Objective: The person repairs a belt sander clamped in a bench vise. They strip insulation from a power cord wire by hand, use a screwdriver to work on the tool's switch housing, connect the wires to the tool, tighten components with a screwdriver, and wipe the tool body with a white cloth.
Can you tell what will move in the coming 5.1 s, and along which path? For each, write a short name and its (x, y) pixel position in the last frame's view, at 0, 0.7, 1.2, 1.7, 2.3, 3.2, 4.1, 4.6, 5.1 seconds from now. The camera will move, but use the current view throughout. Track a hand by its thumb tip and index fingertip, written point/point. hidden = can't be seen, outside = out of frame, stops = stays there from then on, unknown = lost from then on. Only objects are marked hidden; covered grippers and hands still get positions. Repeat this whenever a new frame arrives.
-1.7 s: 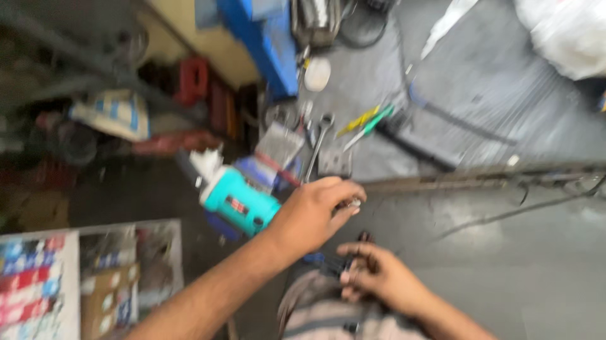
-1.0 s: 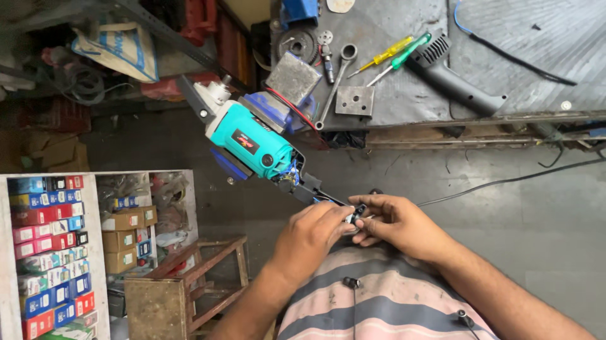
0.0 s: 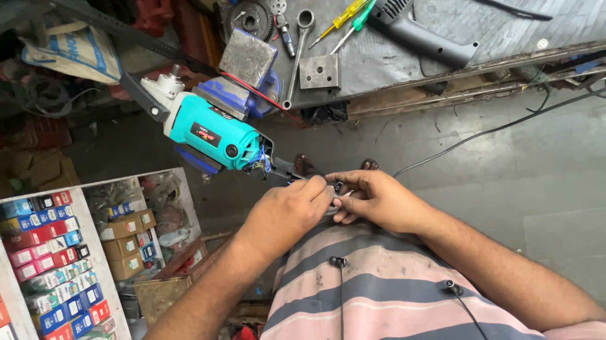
green-handled screwdriver: (355, 25) (355, 25) outside (323, 15) (293, 203) hidden (320, 207) (318, 216) (309, 210)
left hand: (319, 204)/(321, 198) (330, 197)/(334, 164) (362, 10)/outside outside (309, 201)/(253, 203) (318, 207)/(315, 193) (336, 231)/(316, 197) (352, 223)/(351, 181) (329, 209)/(330, 196)
right hand: (336, 199)/(320, 179) (323, 197)/(315, 179) (295, 187)/(293, 169) (316, 196)/(312, 179) (330, 198)/(323, 182) (331, 201)/(324, 183) (329, 204)/(324, 186) (333, 204)/(320, 180) (325, 200)/(326, 192)

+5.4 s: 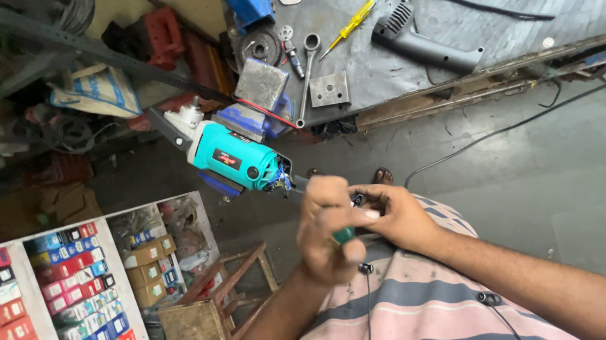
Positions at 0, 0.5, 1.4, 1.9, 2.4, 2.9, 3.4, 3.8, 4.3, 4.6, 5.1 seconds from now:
green-handled screwdriver: (344, 232) (337, 207) (346, 203) (345, 205) (344, 207) (343, 209) (334, 211) (326, 212) (315, 213) (322, 216) (326, 242)
left hand: (363, 248)/(366, 211) (338, 215)/(340, 205) (346, 227)/(347, 234) (327, 208)/(331, 208) (330, 228)/(334, 244) (337, 217)/(340, 233) (289, 241)/(298, 252) (298, 247)/(304, 255) (319, 226)/(308, 205) (329, 229)/(323, 200) (332, 252)/(328, 228)
right hand: (345, 215)/(336, 192) (345, 219)/(334, 194) (338, 226)/(343, 212) (337, 230)/(336, 203) (343, 230)/(340, 211) (346, 230)/(348, 213) (344, 228)/(334, 196) (350, 224)/(338, 195) (347, 222)/(339, 194) (344, 220)/(340, 197) (346, 229)/(333, 194)

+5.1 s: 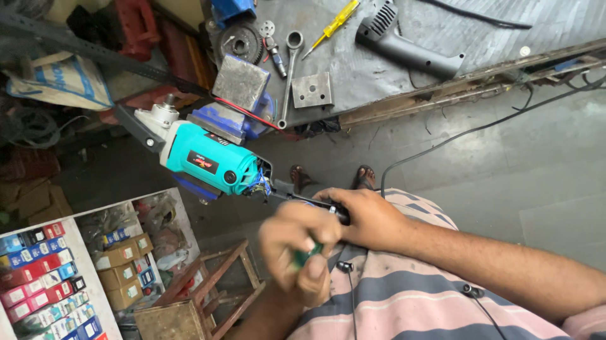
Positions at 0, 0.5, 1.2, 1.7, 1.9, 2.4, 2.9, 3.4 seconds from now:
green-handled screwdriver: (307, 252) (320, 249) (359, 232) (399, 229) (417, 227) (433, 253) (417, 255) (439, 254)
left hand: (313, 264)/(309, 237) (321, 268)/(331, 256) (329, 208)/(323, 200) (379, 215)/(390, 181) (369, 217)/(380, 174) (377, 225)/(391, 187) (370, 227)/(381, 185) (375, 231)/(385, 192)
right hand: (328, 231)/(315, 196) (347, 234)/(326, 190) (363, 244)/(364, 221) (453, 258)/(418, 226) (430, 246)/(464, 247) (425, 247)/(454, 281) (415, 275)/(449, 294) (439, 264)/(476, 285)

